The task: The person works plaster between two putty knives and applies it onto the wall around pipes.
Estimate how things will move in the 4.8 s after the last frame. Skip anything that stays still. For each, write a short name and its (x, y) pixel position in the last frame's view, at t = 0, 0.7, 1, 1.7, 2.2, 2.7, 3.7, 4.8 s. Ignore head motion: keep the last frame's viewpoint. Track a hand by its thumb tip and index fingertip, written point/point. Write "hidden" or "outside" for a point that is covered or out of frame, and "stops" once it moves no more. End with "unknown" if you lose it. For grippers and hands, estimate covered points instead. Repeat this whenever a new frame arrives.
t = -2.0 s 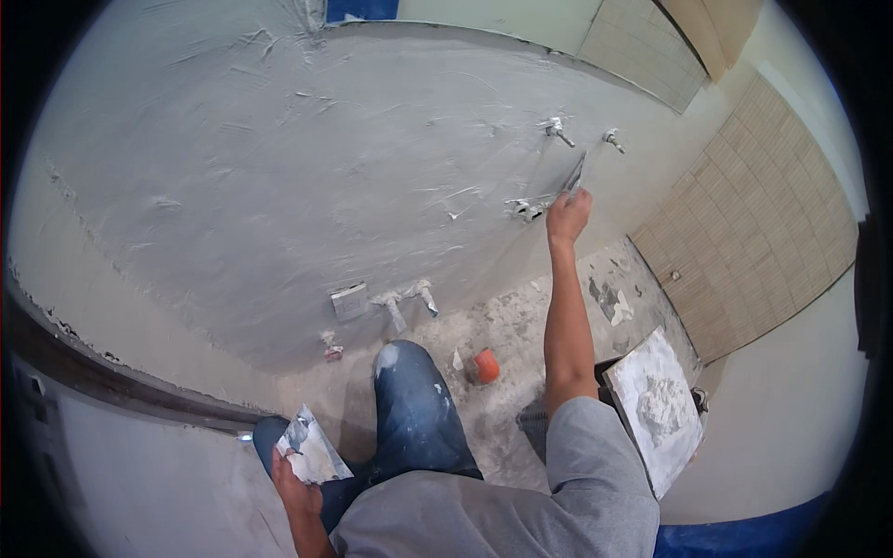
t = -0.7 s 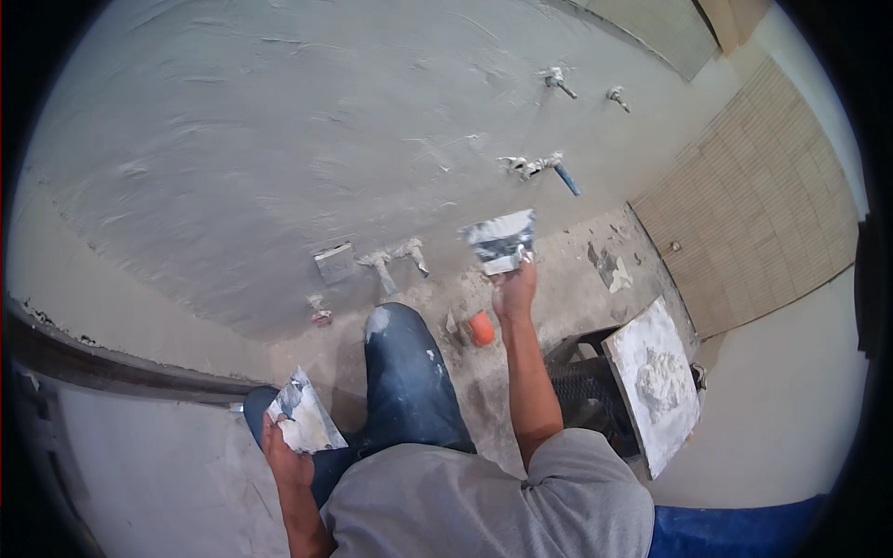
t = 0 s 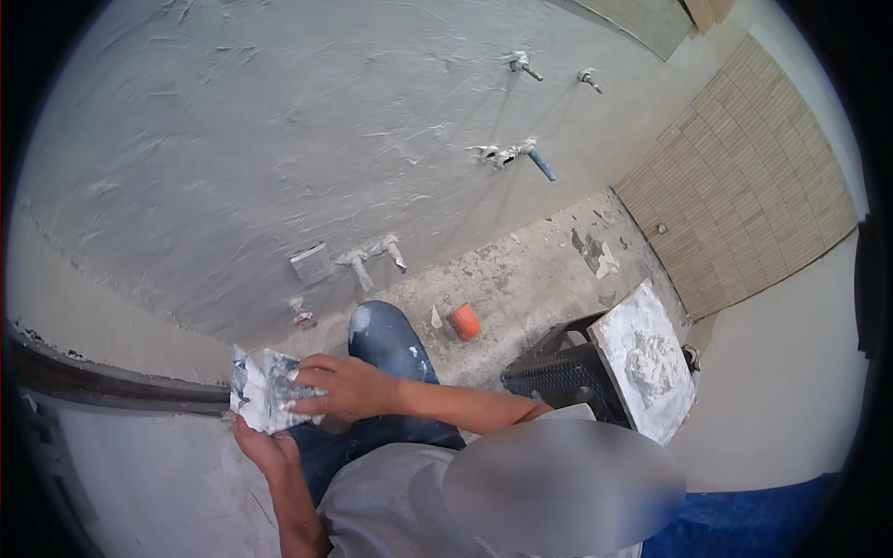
wide steel putty knife: (254, 391) (279, 418) (239, 413) (266, 399) (261, 406) (209, 402) (246, 417) (259, 416)
wide steel putty knife: (290, 389) (290, 358) (300, 393) (296, 396) (271, 407) (291, 355) (529, 121) (538, 115)
left hand: (238, 405)/(241, 384) (254, 407)/(260, 385) (217, 418)/(221, 395) (241, 399)/(244, 374) (244, 399)/(247, 373) (192, 409)/(188, 389) (225, 424)/(226, 408) (238, 422)/(234, 405)
right hand: (324, 410)/(295, 411) (294, 336)/(276, 336) (306, 375)/(293, 373) (341, 399)/(308, 412) (312, 409)/(288, 427) (318, 364)/(296, 370) (529, 139)/(539, 125) (531, 127)/(542, 117)

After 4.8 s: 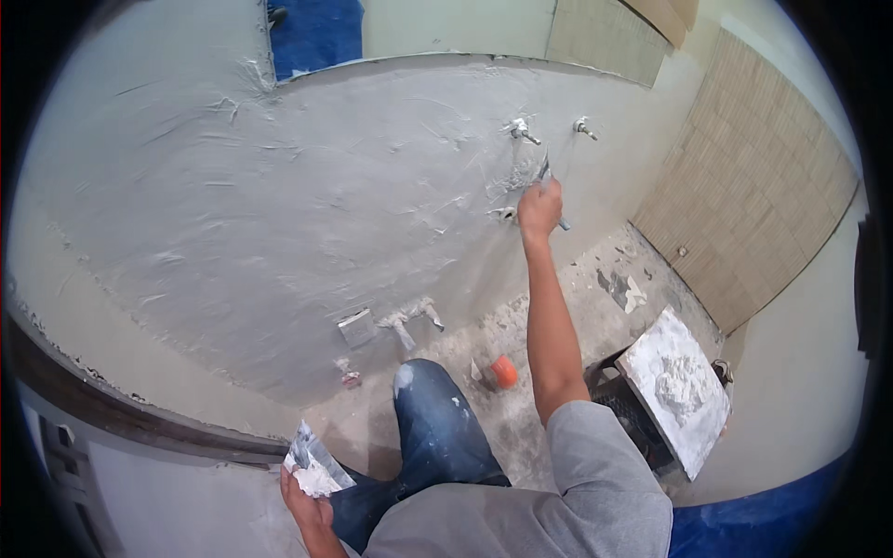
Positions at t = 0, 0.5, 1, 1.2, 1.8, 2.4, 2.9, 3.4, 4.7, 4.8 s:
wide steel putty knife: (543, 173) (500, 207) (454, 182) (490, 210) (515, 145) (510, 160) (419, 175) (553, 173) (484, 186) (437, 197)
right hand: (538, 186)/(547, 174) (499, 216)/(508, 196) (456, 211)/(465, 184) (485, 220)/(491, 194) (510, 171)/(519, 148) (504, 177)/(513, 148) (434, 201)/(437, 169) (546, 181)/(555, 166) (476, 195)/(494, 177) (432, 225)/(446, 195)

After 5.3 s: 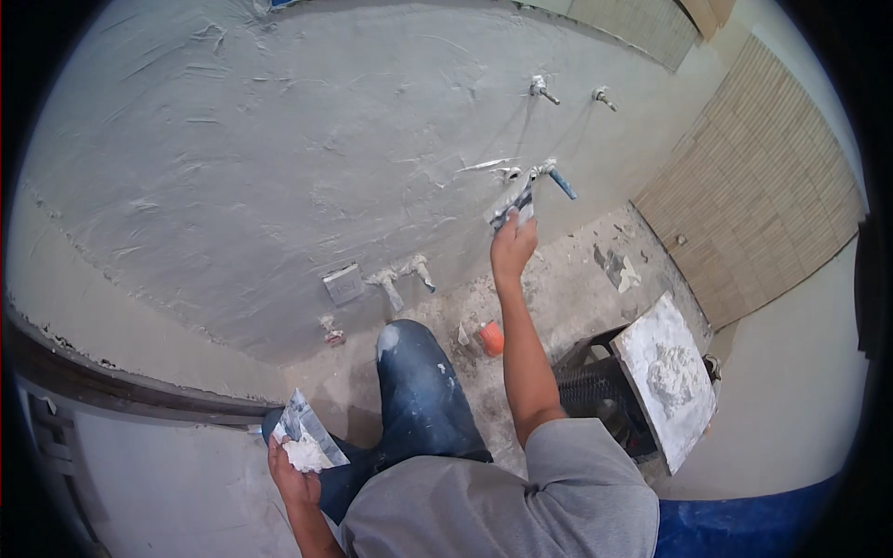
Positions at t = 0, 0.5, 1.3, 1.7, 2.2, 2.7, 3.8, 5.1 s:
wide steel putty knife: (306, 435) (307, 432) (330, 422) (338, 409) (377, 377) (349, 341) (324, 415) (316, 416)
wide steel putty knife: (513, 206) (447, 190) (531, 259) (530, 217) (463, 250) (405, 355) (337, 341) (333, 409)
left hand: (283, 438)/(282, 422) (283, 436)/(284, 419) (311, 408)/(319, 400) (322, 396)/(328, 387) (358, 372)/(359, 359) (329, 355)/(330, 341) (298, 414)/(302, 399) (294, 413)/(295, 402)
right hand: (514, 213)/(514, 212) (440, 216)/(455, 191) (532, 261)/(534, 258) (527, 216)/(539, 216) (460, 262)/(470, 252) (426, 358)/(418, 342) (347, 337)/(329, 325) (327, 398)/(314, 395)

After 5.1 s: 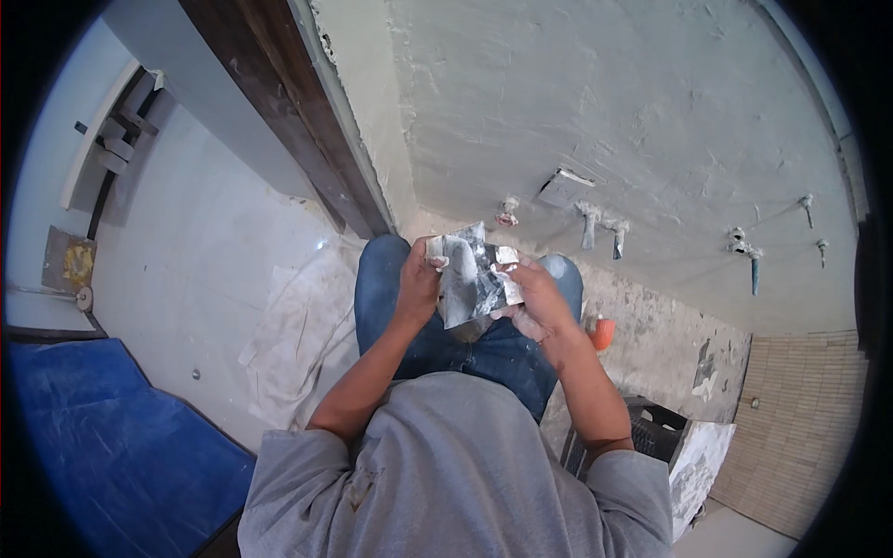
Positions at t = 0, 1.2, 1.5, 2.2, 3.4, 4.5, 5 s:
wide steel putty knife: (458, 272) (455, 252) (440, 251) (440, 261) (477, 294) (462, 284) (464, 283)
wide steel putty knife: (495, 280) (470, 271) (464, 278) (470, 280) (521, 273) (504, 308) (505, 307)
left hand: (442, 253)/(447, 244) (454, 227)/(453, 237) (436, 225)/(433, 230) (411, 258)/(428, 248) (453, 282)/(470, 266) (443, 259)/(462, 253) (441, 256)/(461, 250)
right hand: (501, 266)/(488, 254) (476, 267)/(471, 262) (478, 273)/(470, 266) (492, 310)/(484, 284) (529, 259)/(516, 239) (543, 337)/(502, 329) (543, 334)/(505, 327)

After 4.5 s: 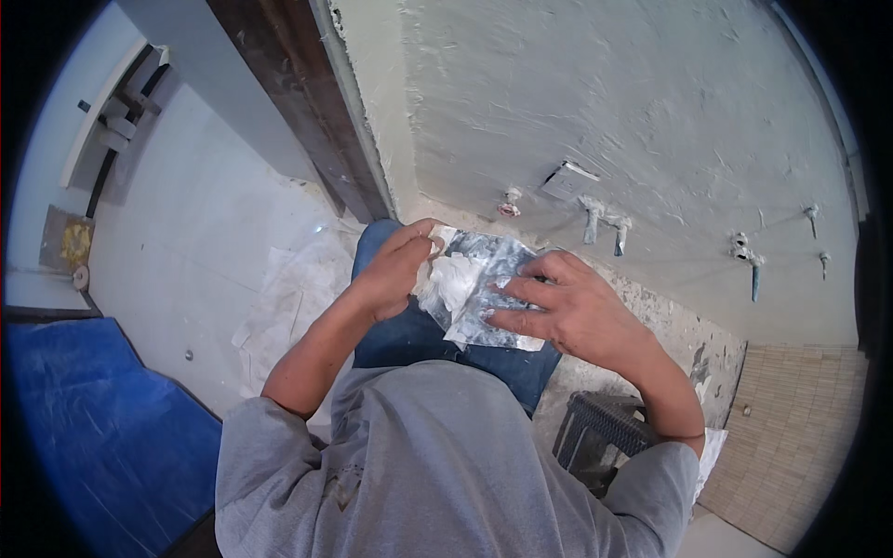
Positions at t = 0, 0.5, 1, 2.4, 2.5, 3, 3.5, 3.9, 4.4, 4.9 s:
wide steel putty knife: (458, 272) (460, 271) (414, 243) (267, 159) (272, 159) (284, 158) (261, 160) (293, 158) (268, 162) (271, 157)
wide steel putty knife: (500, 297) (501, 297) (599, 283) (602, 269) (600, 269) (600, 281) (611, 264) (596, 281) (684, 258) (587, 271)
left hand: (439, 246)/(459, 240) (437, 243)/(458, 238) (387, 217)/(405, 201) (259, 140)/(281, 129) (265, 138)/(289, 129) (277, 137)/(304, 130) (253, 137)/(278, 129) (285, 135)/(311, 129) (257, 142)/(279, 131) (262, 135)/(282, 130)
right hand: (538, 329)/(497, 318) (539, 326)/(499, 317) (613, 293)/(605, 268) (603, 273)/(605, 272) (601, 271)/(601, 268) (604, 286)/(597, 287) (610, 260)/(602, 261) (599, 283)/(595, 280) (685, 259)/(679, 262) (591, 271)/(583, 272)

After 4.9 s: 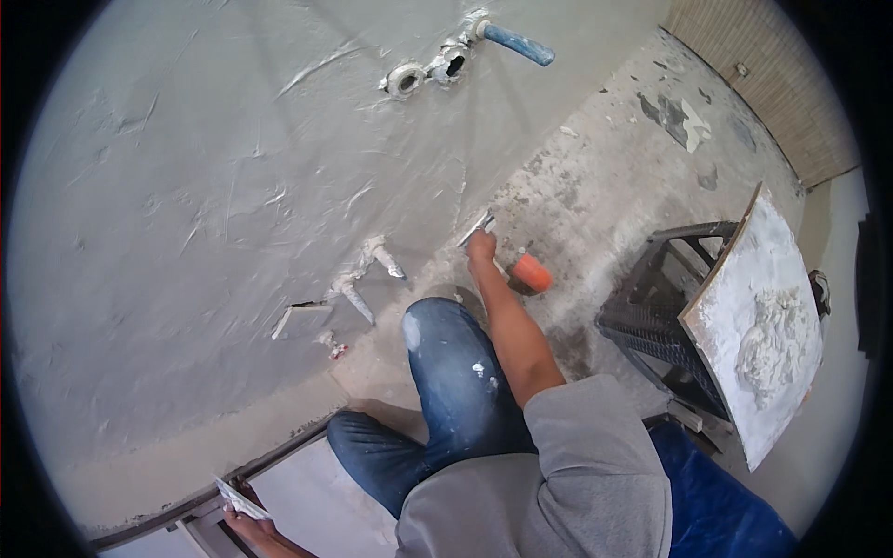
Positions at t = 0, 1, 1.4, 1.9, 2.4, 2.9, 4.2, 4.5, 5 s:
wide steel putty knife: (241, 499) (243, 498) (243, 489) (243, 498) (259, 484) (313, 429) (319, 400) (265, 460) (272, 432)
wide steel putty knife: (476, 229) (499, 190) (519, 157) (498, 194) (451, 151) (340, 479) (353, 446) (383, 410) (406, 362)
left hand: (226, 501)/(228, 485) (228, 504)/(225, 487) (228, 492)/(228, 476) (229, 502)/(226, 484) (240, 497)/(239, 478) (304, 440)/(304, 422) (292, 388)/(294, 384) (232, 455)/(244, 441) (241, 448)/(240, 434)
right hand: (477, 226)/(477, 231) (503, 190)/(501, 182) (513, 162)/(520, 160) (508, 187)/(501, 193) (445, 166)/(456, 154) (356, 485)/(339, 487) (359, 443)/(349, 433) (408, 412)/(388, 391) (429, 360)/(408, 343)

